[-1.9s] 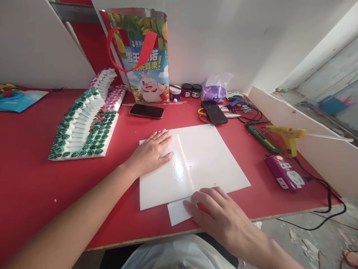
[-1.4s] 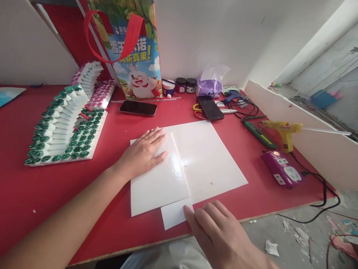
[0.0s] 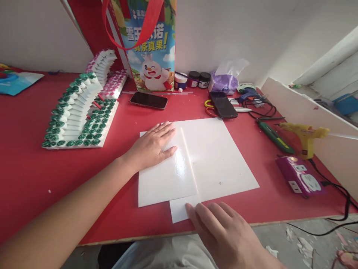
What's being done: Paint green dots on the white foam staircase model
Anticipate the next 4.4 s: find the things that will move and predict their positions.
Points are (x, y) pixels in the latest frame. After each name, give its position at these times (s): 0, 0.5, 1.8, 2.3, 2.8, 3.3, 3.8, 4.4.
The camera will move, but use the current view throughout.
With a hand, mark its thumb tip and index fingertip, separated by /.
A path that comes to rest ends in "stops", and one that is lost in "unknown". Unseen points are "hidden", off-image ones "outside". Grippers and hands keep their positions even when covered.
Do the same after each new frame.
medium glossy white foam sheet: (167, 169) (167, 169) (167, 169) (165, 171) (165, 168) (165, 164) stops
left hand: (176, 147)/(176, 130) (189, 155)/(180, 129) (189, 156)/(175, 129) (188, 155)/(174, 129) (187, 154)/(175, 127) (186, 150)/(174, 125) (184, 147)/(173, 124) (184, 147)/(173, 124)
right hand: (202, 221)/(189, 209) (196, 227)/(188, 206) (199, 205)/(184, 191) (199, 206)/(184, 190) (196, 202)/(182, 186) (195, 193)/(183, 180) (202, 186)/(187, 178) (197, 218)/(197, 205)

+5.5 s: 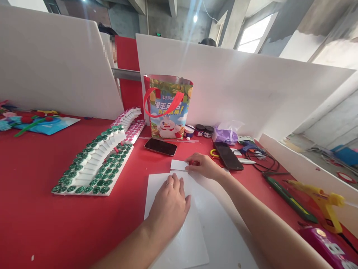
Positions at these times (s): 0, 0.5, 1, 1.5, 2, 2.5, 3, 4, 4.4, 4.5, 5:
right hand: (186, 168)/(185, 164) (183, 162)/(182, 163) (184, 161)/(181, 162) (183, 165)/(177, 163) (181, 168)/(175, 165) (181, 170)/(175, 167) (179, 169)/(173, 168) stops

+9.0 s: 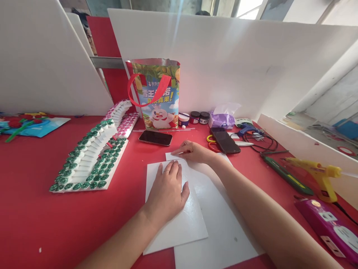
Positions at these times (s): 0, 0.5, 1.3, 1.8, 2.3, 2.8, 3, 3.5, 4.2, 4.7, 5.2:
small white foam rectangle: (174, 156) (174, 156) (179, 148) (222, 255) (209, 263) (193, 267) (192, 262) (191, 259) stops
left hand: (186, 180)/(182, 165) (186, 181)/(182, 166) (185, 181)/(182, 166) (186, 181)/(184, 167) (185, 181)/(184, 168) (185, 181)/(183, 167) (185, 181)/(184, 167) (185, 182)/(183, 166) (185, 181)/(183, 166) (185, 181)/(183, 166) (191, 185)/(183, 166)
right hand: (178, 155)/(171, 154) (179, 155)/(173, 152) (181, 148)/(183, 149) (225, 240)/(225, 246) outside/(213, 254) outside/(195, 266) outside/(193, 260) outside/(192, 261) outside/(192, 267) outside/(191, 268) outside/(192, 266)

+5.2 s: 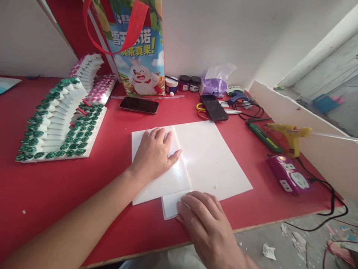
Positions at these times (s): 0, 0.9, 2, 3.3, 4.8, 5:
small white foam rectangle: (176, 205) (196, 199) (199, 201) (209, 197) (209, 197) (205, 196)
green utility knife: (264, 137) (264, 137) (264, 137) hidden (219, 171) (211, 181)
right hand: (189, 217)/(178, 207) (192, 205)/(191, 184) (200, 186)/(194, 170) unknown

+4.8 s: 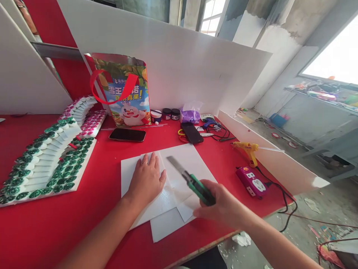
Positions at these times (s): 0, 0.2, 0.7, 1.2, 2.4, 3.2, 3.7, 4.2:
small white foam rectangle: (187, 208) (188, 210) (195, 178) (167, 136) stops
green utility knife: (196, 185) (192, 196) (206, 174) (181, 147) (181, 159) (195, 188) (191, 178) (180, 149)
medium glossy white foam sheet: (146, 189) (146, 189) (146, 189) (146, 189) (146, 189) (147, 185) (145, 176) (145, 174)
large white foam sheet: (182, 185) (182, 185) (182, 185) (182, 185) (182, 185) (184, 182) (180, 173) (180, 173)
left hand: (162, 169)/(158, 157) (162, 169)/(158, 157) (161, 169)/(159, 157) (161, 170)/(157, 158) (161, 169)/(158, 156) (161, 167)/(158, 155) (158, 160)/(156, 149) (157, 160)/(156, 149)
right hand: (194, 213)/(192, 194) (199, 215)/(190, 197) (202, 187)/(207, 183) (176, 152)/(181, 150) (186, 172)/(183, 164) (197, 205)/(196, 183) (191, 194)/(192, 173) (183, 156)/(184, 161)

